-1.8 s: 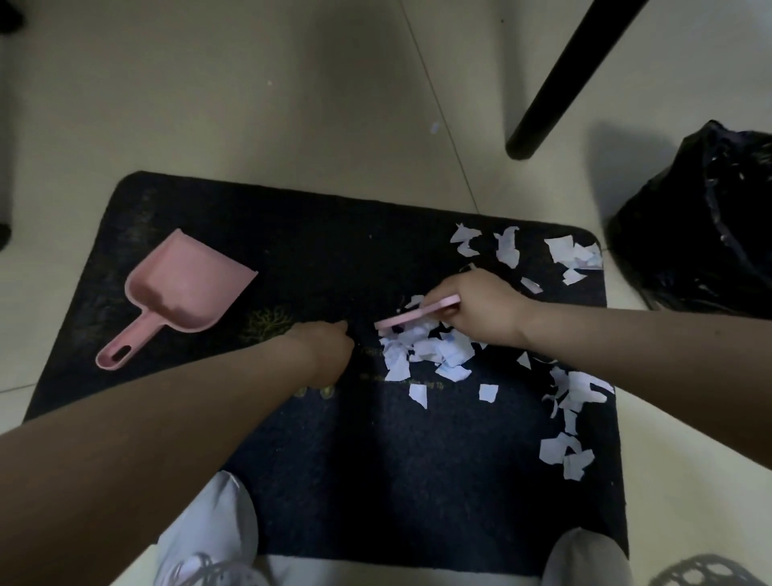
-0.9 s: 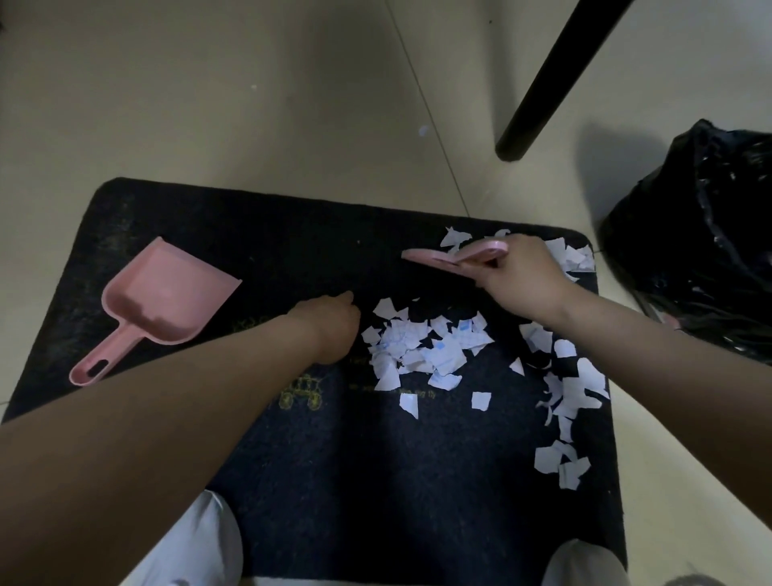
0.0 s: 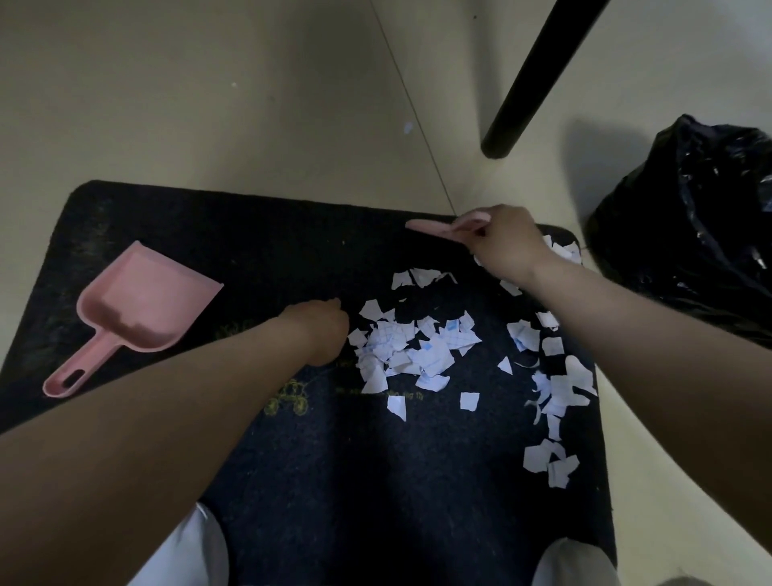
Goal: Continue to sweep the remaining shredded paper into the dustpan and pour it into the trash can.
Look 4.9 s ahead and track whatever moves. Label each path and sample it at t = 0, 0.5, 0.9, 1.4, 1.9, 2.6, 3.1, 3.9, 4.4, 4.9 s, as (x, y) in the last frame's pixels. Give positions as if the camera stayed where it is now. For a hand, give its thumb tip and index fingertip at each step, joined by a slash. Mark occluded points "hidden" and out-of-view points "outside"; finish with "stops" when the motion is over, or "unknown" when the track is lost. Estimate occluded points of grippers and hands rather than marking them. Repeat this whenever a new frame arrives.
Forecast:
pink hand brush: (449, 227) (410, 269) (405, 312) (447, 287) (525, 220) (541, 228) (547, 248) (515, 265) (602, 239) (595, 221)
left hand: (331, 336)/(337, 319) (326, 337)/(337, 317) (324, 338)/(336, 319) (327, 338)/(332, 322) (409, 303)/(412, 282) (404, 306)/(402, 298) (406, 307)/(395, 311) (396, 302)/(393, 307) (395, 303)/(394, 299) (398, 303)/(402, 290)
right hand: (464, 229)/(450, 233) (418, 270)/(408, 273) (416, 313)/(403, 314) (452, 282)/(463, 295) (536, 218)/(527, 220) (553, 232)/(540, 234) (557, 249)/(569, 265) (526, 267)/(523, 280) (613, 235)/(620, 264) (618, 206)/(610, 221)

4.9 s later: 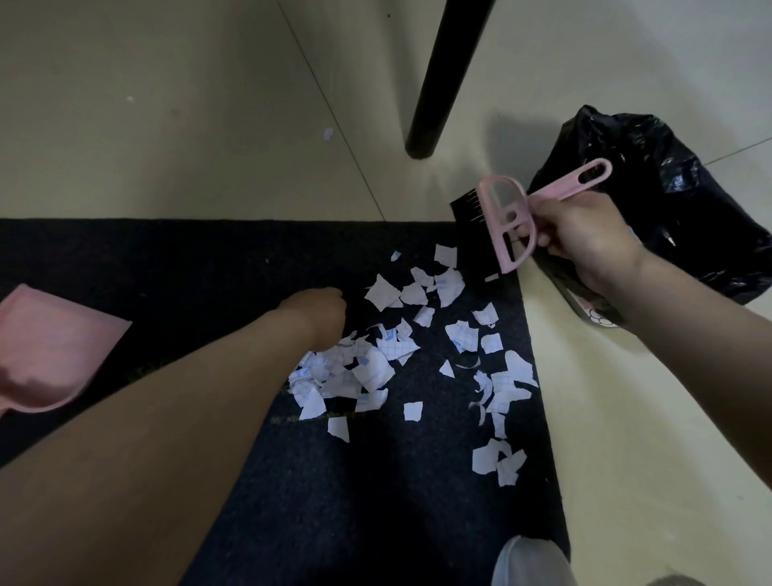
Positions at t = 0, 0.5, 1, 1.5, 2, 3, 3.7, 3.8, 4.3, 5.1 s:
pink hand brush: (509, 219) (497, 252) (466, 258) (481, 202) (443, 209) (438, 207) (450, 201) (465, 187) (442, 211) (414, 229)
left hand: (333, 318)/(338, 303) (331, 319)/(337, 306) (328, 318)/(328, 320) (328, 319)/(327, 317) (324, 315)/(323, 319) (300, 320)/(303, 332) (298, 322)/(302, 332) (297, 319)/(302, 330) (300, 322)/(302, 328) (294, 319)/(297, 327)
right hand: (529, 201)/(522, 218) (501, 244)/(511, 268) (472, 253)/(463, 277) (490, 196)/(505, 221) (456, 203)/(466, 212) (447, 200)/(452, 210) (465, 201)/(476, 210) (476, 187)/(483, 198) (456, 204)/(457, 209) (423, 224)/(424, 233)

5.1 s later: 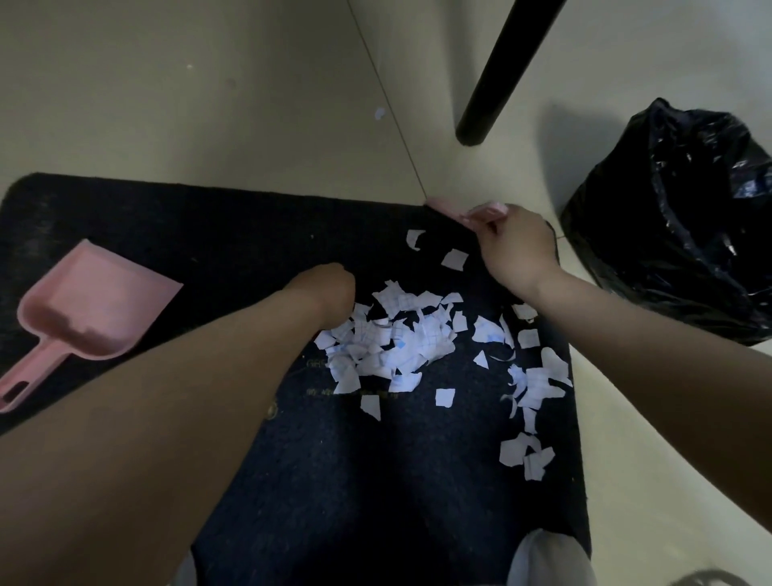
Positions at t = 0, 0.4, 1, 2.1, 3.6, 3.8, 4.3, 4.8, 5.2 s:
pink hand brush: (466, 215) (437, 261) (418, 297) (546, 325) (544, 380) (497, 378) (607, 428) (511, 415) (585, 422)
left hand: (336, 296)/(337, 304) (331, 305)/(333, 317) (329, 352)/(315, 331) (427, 400)/(440, 365) (412, 413)/(412, 428) (416, 419)/(411, 433) (408, 449)/(404, 466) (411, 452)/(406, 451) (401, 450)/(398, 446)
right hand: (477, 210)/(474, 220) (446, 256)/(448, 265) (424, 299)/(436, 311) (558, 308)/(548, 358) (550, 384)/(537, 404) (506, 376)/(495, 396) (635, 412)/(606, 450) (518, 423)/(510, 420) (618, 422)/(584, 433)

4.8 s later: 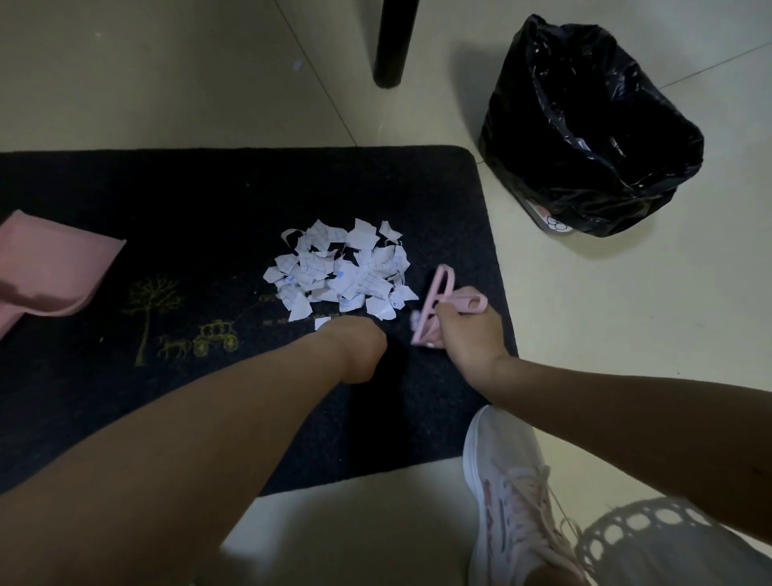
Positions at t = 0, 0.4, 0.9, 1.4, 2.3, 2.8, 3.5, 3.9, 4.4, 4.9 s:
pink hand brush: (439, 303) (501, 299) (448, 287) (469, 318) (453, 301) (436, 305) (418, 218) (381, 216) (328, 223) (290, 247)
left hand: (361, 354)/(358, 358) (352, 356)/(351, 356) (351, 354)/(350, 357) (351, 356)/(351, 356) (351, 353)/(350, 353) (349, 355)/(349, 355) (326, 309)/(336, 298) (268, 307)/(239, 265) (251, 310)/(238, 273) (249, 310)/(246, 290)
right hand: (445, 310)/(438, 307) (525, 291)/(502, 309) (462, 299)/(452, 292) (475, 328)/(465, 324) (470, 322)/(457, 311) (445, 314)/(434, 309) (421, 218)/(418, 232) (393, 196)/(398, 239) (329, 221)/(333, 225) (311, 240)/(299, 246)

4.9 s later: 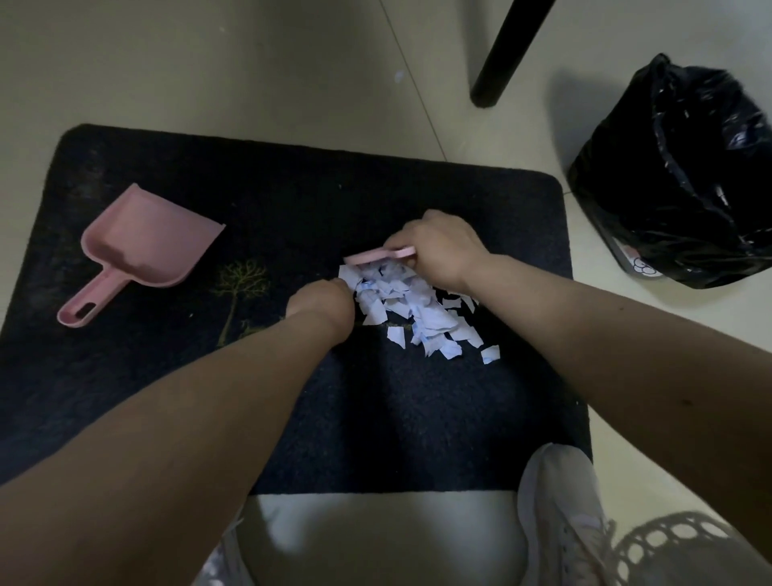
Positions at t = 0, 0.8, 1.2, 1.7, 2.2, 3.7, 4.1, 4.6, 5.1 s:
pink hand brush: (380, 255) (469, 264) (410, 185) (395, 222) (441, 236) (189, 189) (374, 194) (467, 240) (390, 253)
pink dustpan: (146, 240) (146, 240) (146, 240) (146, 240) (146, 240) (155, 240) (266, 288) (306, 298) (331, 289)
pile of white shredded paper: (404, 300) (404, 300) (404, 300) (404, 300) (404, 300) (404, 300) (404, 300) (404, 300) (373, 277)
left hand: (328, 309)/(324, 288) (339, 315)/(347, 266) (333, 313)/(331, 265) (329, 314)/(329, 269) (330, 310)/(333, 290) (89, 305)/(81, 287) (167, 301)/(185, 281) (212, 311)/(233, 287) (240, 305)/(263, 281)
right hand: (403, 251)/(388, 255) (484, 249)/(485, 290) (419, 185)/(410, 199) (408, 224)/(401, 221) (452, 237)/(443, 234) (192, 183)/(200, 202) (389, 175)/(387, 214) (478, 228)/(473, 252) (392, 250)/(391, 273)

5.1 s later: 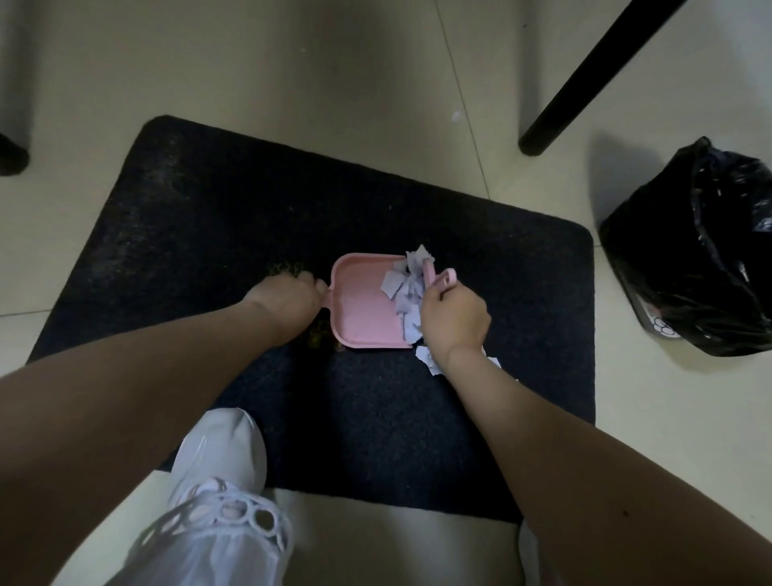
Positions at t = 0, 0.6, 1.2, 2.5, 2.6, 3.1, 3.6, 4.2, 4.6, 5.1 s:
pink hand brush: (437, 278) (406, 273) (492, 263) outside outside outside outside outside (703, 170) (439, 197)
pink dustpan: (368, 301) (360, 307) (390, 296) outside outside outside outside outside (590, 146) (339, 240)
pile of white shredded paper: (410, 296) (359, 314) (390, 302) (742, 207) (748, 211) (752, 240) (733, 268) stops
left hand: (289, 304)/(311, 285) (278, 313)/(308, 293) (300, 305)/(330, 287) (730, 177)/(713, 178) (742, 176)/(739, 167) outside outside (744, 139)/(748, 128) (511, 113)/(515, 110) (243, 261)/(262, 243)
right hand: (441, 276)/(433, 296) (424, 267)/(420, 302) (513, 256)/(499, 285) outside outside outside outside outside (749, 155)/(692, 188) (451, 196)/(441, 196)

